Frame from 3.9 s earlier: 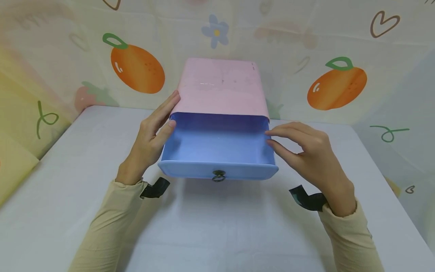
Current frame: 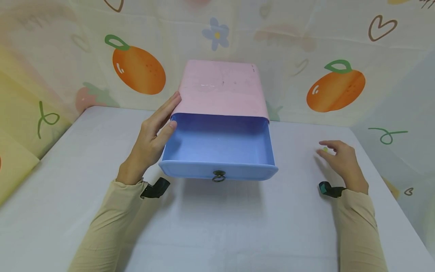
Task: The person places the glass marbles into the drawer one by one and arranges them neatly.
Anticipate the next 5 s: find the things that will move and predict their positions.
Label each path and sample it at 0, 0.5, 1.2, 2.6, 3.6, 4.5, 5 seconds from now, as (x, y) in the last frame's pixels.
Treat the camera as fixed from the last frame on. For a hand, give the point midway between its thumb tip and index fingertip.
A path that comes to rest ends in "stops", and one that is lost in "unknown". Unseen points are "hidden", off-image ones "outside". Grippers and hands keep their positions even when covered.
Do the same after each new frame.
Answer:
green glass marble: (326, 150) (326, 150) (326, 150) hidden hidden (308, 138) (303, 137)
right hand: (314, 147) (315, 149) (316, 152) (311, 155) (306, 146) (301, 139) (297, 138)

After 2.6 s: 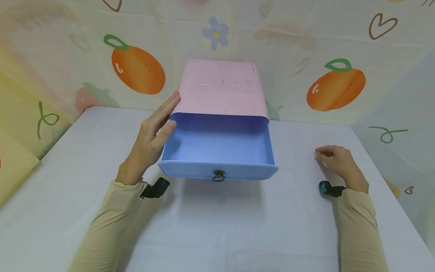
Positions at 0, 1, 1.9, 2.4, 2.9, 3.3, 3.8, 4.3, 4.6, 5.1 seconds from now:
green glass marble: hidden hidden (308, 138) (303, 136) (299, 134) (296, 131) (292, 130) (286, 132) (283, 135) (276, 135)
right hand: (311, 154) (306, 146) (301, 138) (297, 137) (293, 135) (290, 133) (287, 133) (281, 135) (278, 138) (273, 139)

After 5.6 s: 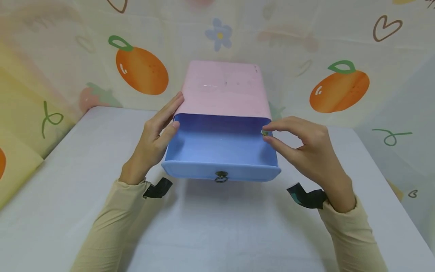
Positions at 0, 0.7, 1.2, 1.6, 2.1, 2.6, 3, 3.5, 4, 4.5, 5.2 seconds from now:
green glass marble: (264, 133) (251, 132) (244, 135) (239, 139) (234, 149) hidden hidden hidden hidden hidden hidden
right hand: (262, 137) (247, 136) (240, 139) (236, 142) (235, 142) (241, 142) (250, 147) (253, 155) (252, 168) (244, 180) (229, 190)

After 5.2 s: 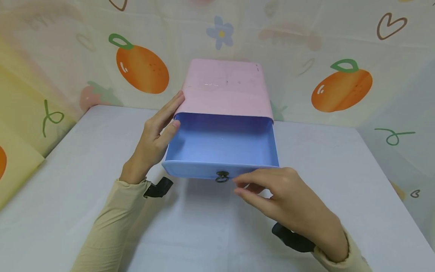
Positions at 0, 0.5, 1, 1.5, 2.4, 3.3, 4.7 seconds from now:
blue plastic drawer with ring pull: (223, 152) (223, 152) (223, 152) (223, 152) (224, 138) (224, 129) (224, 121)
right hand: (230, 190) (229, 190) (222, 188) (219, 186) (224, 166) (227, 154) (251, 138)

